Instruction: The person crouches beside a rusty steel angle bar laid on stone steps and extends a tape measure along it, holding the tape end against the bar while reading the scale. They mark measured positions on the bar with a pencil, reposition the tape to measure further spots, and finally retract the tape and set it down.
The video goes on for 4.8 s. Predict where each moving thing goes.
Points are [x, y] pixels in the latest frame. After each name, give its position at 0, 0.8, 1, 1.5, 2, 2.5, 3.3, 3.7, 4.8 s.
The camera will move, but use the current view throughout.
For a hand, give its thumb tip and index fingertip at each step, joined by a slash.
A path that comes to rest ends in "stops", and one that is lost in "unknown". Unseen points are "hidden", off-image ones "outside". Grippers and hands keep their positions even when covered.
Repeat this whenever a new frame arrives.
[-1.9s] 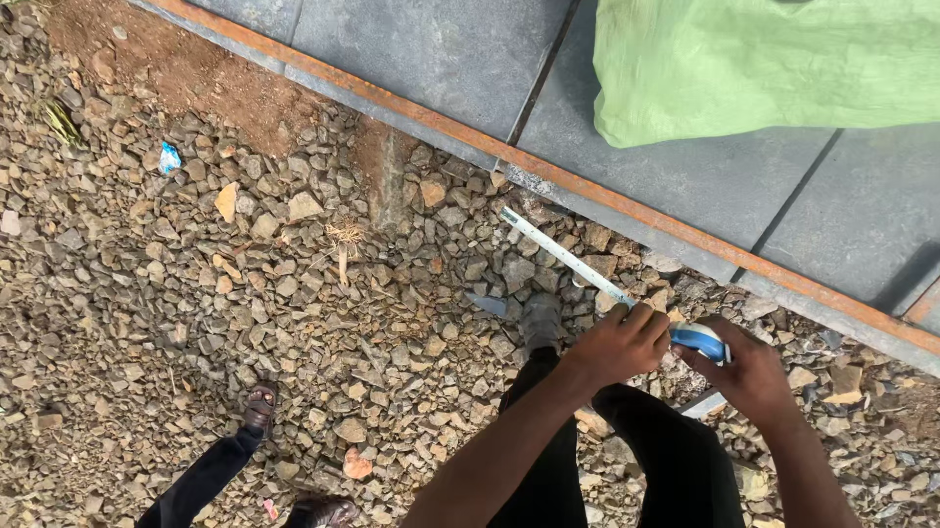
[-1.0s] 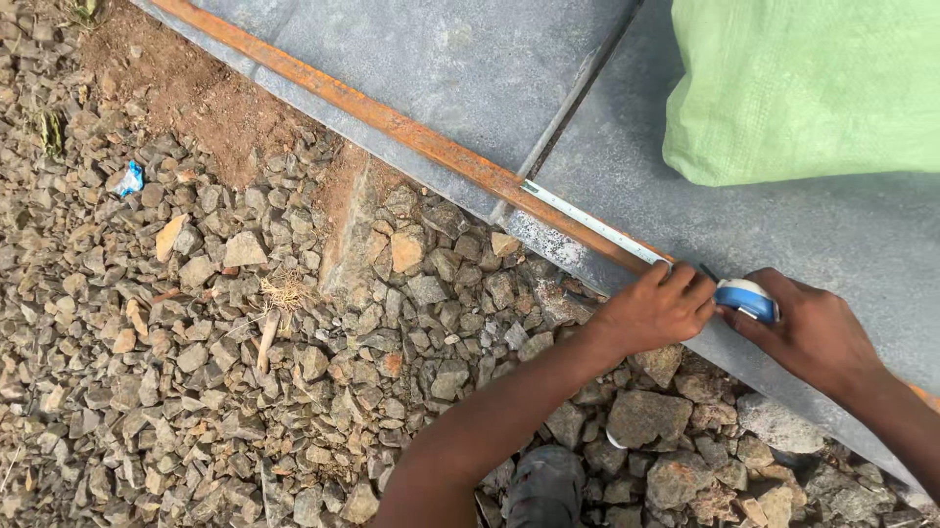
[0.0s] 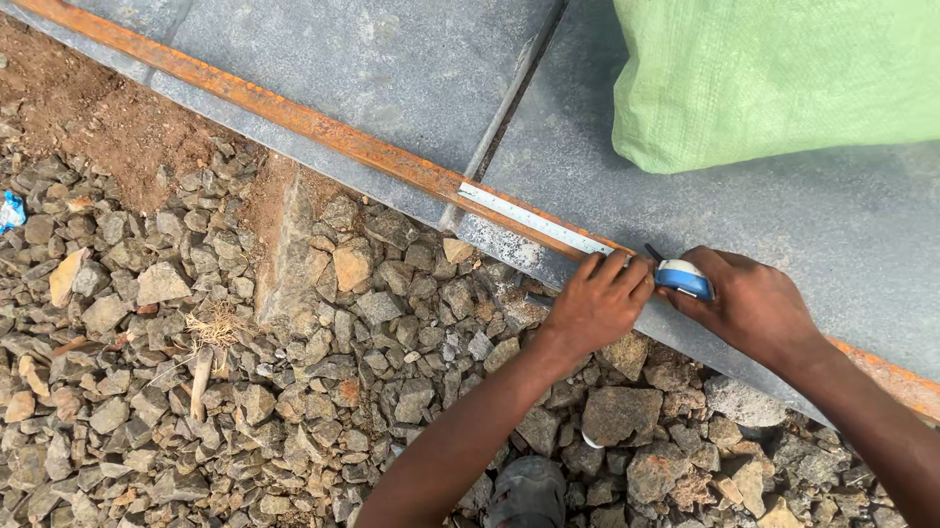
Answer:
blue and white tape measure: [683, 279] [686, 283] [684, 282] [675, 281] [709, 262] [709, 260] [690, 265] [687, 271] [746, 295]
thin marking pencil: hidden hidden [682, 206] [623, 206] [574, 202] [572, 201] [652, 137] [703, 192] hidden
left hand: [638, 293]/[642, 272] [649, 312]/[636, 276] [648, 310]/[636, 273] [650, 309]/[633, 270] [664, 307]/[640, 266] [665, 296]/[631, 269] [664, 298]/[644, 257] [664, 297]/[643, 254] [669, 302]/[678, 292]
right hand: [669, 299]/[687, 270] [699, 239]/[737, 253] [675, 215]/[665, 209] [612, 219]/[614, 210] [577, 214]/[573, 211] [575, 211]/[571, 210] [647, 142]/[646, 139] [703, 207]/[697, 196] [737, 329]/[751, 292]

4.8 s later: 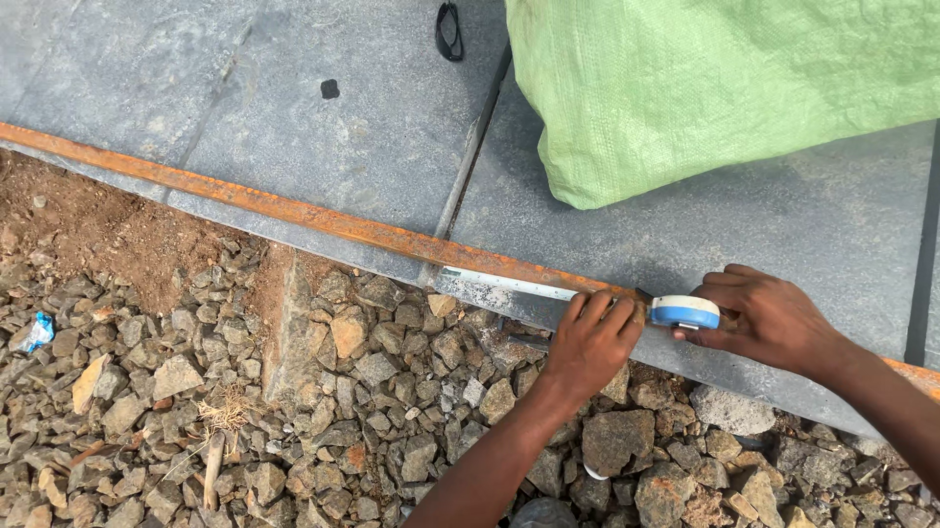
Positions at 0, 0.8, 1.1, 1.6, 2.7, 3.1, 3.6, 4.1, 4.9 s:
blue and white tape measure: [683, 312] [775, 319] [763, 319] [757, 326] [760, 333] [635, 303] [634, 303] [783, 327] [735, 334]
thin marking pencil: hidden hidden hidden hidden [678, 261] [651, 276] [652, 279] [654, 276] [657, 271]
left hand: [624, 328]/[629, 318] [715, 336]/[715, 331] [699, 337]/[704, 331] [700, 344]/[699, 335] [697, 345]/[707, 324] [699, 347]/[703, 331] [703, 346]/[705, 333] [699, 345]/[703, 334] [700, 341]/[703, 325]
right hand: [681, 341]/[689, 310] [772, 353]/[778, 320] [765, 350]/[776, 326] [760, 355]/[768, 325] [675, 292]/[660, 259] [645, 291]/[635, 277] [644, 292]/[638, 281] [665, 279]/[652, 272] [646, 285]/[642, 269]

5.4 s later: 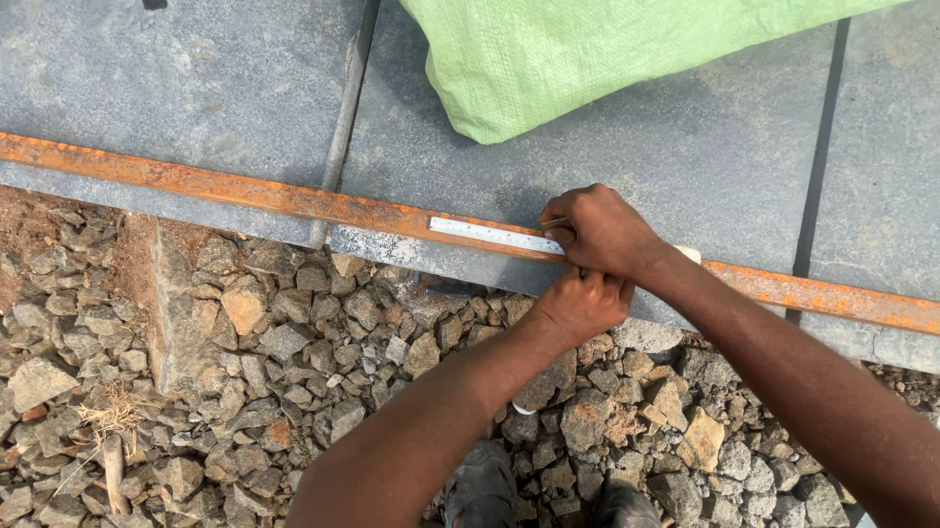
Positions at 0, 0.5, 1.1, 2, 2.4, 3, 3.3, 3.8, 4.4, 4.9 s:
blue and white tape measure: [686, 255] [640, 270] [664, 263] [782, 270] [801, 285] [802, 279] [798, 285] [797, 292] [793, 298] [814, 284]
thin marking pencil: [555, 223] [565, 216] [626, 155] hidden hidden hidden hidden hidden hidden [687, 253]
left hand: [609, 280]/[602, 276] [611, 279]/[612, 266] [611, 276]/[619, 259] [721, 277]/[719, 269] [743, 293]/[744, 293] [743, 298]/[744, 294] [741, 300]/[743, 294] [732, 321]/[738, 294] [729, 329]/[741, 293] [728, 327]/[734, 297]
right hand: [555, 235]/[553, 229] [554, 229]/[552, 218] [614, 168]/[617, 163] [765, 307]/[777, 270] [793, 315]/[805, 283] [791, 310]/[802, 272] [789, 316]/[799, 279] [794, 334]/[801, 285] [717, 276]/[709, 255] [678, 268]/[669, 256]

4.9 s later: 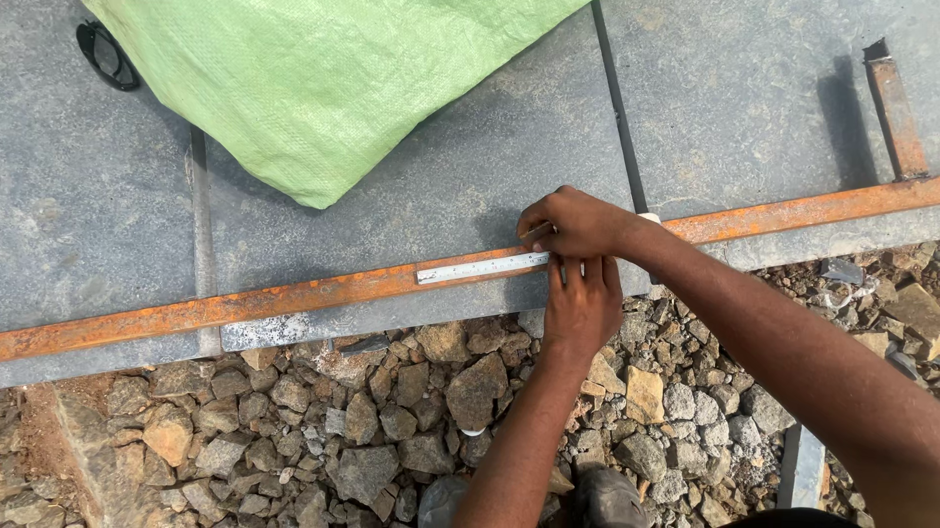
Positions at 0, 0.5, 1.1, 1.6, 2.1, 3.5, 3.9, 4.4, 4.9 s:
blue and white tape measure: [648, 220] [647, 231] [652, 222] [651, 229] [648, 229] [653, 230] [647, 231] [652, 227] [629, 234]
left hand: [600, 280]/[596, 253] [597, 285]/[592, 272] [602, 275]/[596, 256] [603, 278]/[593, 269] [603, 280]/[593, 274] [603, 276]/[594, 268] [599, 283]/[590, 272] [593, 281]/[591, 253] [601, 273]/[598, 245]
right hand: [535, 247]/[526, 239] [537, 247]/[524, 240] [540, 240]/[526, 231] [537, 245]/[527, 239] [536, 241]/[529, 234] [540, 247]/[532, 240] [533, 241]/[527, 233] [542, 205]/[532, 199] [619, 259]/[628, 222]

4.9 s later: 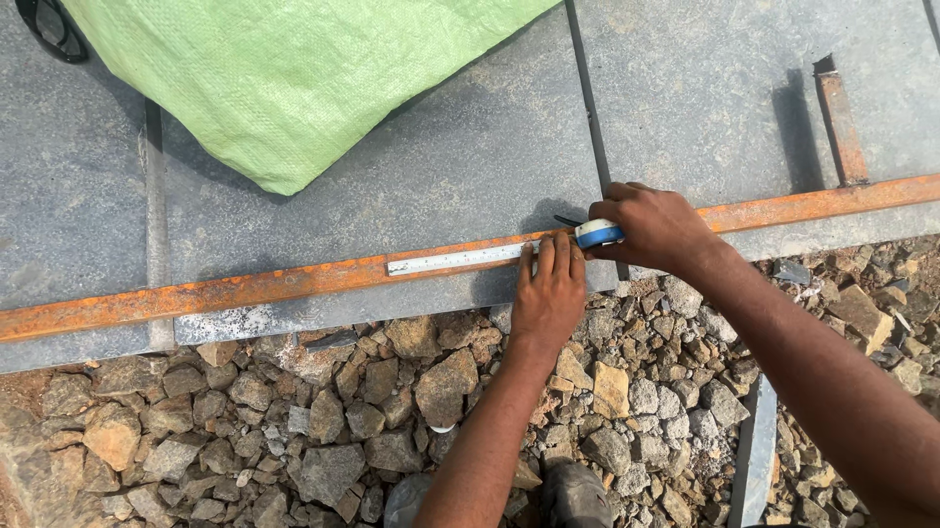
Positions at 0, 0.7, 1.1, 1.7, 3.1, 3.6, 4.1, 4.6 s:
blue and white tape measure: [598, 233] [658, 199] [543, 160] [471, 221] [515, 230] [507, 236] [503, 244] [407, 255]
long rusty steel angle bar: [257, 287] [267, 286] [259, 287] [124, 305] [61, 304] stops
thin marking pencil: hidden hidden hidden hidden hidden hidden [432, 196] [412, 226]
left hand: [571, 271]/[568, 244] [624, 219]/[608, 233] [503, 191]/[487, 206] [424, 252]/[426, 247] [486, 258]/[479, 253] [484, 279]/[474, 257] [481, 268]/[473, 249] [482, 273]/[473, 259]
right hand: [589, 257]/[597, 221] [683, 258]/[688, 197] [642, 266]/[658, 234] [451, 284]/[453, 257] [530, 253]/[529, 211] [511, 261]/[517, 216] [440, 213]/[422, 196] [406, 241]/[409, 235]

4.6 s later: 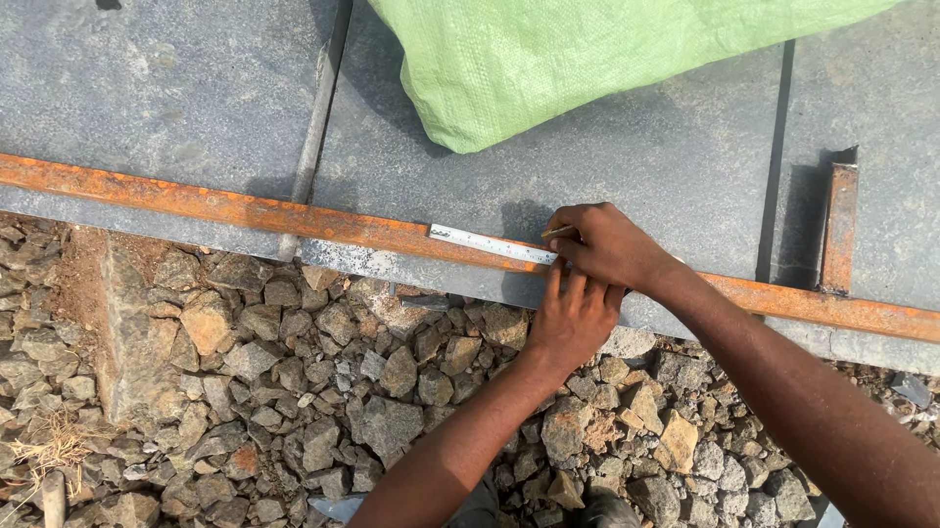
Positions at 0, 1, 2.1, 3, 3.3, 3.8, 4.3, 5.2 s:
blue and white tape measure: [536, 255] [673, 271] [673, 269] [647, 275] [648, 277] [819, 292] [773, 284] [773, 297]
thin marking pencil: [560, 232] [562, 235] [563, 238] [676, 246] hidden hidden hidden hidden
left hand: [607, 297]/[603, 281] [605, 299]/[598, 288] [607, 297]/[593, 291] [601, 295]/[601, 273] [598, 297]/[605, 279] [748, 299]/[745, 292] [719, 302]/[717, 299] [717, 313]/[722, 295]
right hand: [551, 245]/[552, 239] [555, 246]/[557, 236] [559, 250]/[556, 239] [666, 246]/[648, 212] [635, 302]/[648, 268] [797, 318]/[809, 276] [756, 309]/[770, 274] [765, 325]/[781, 281]

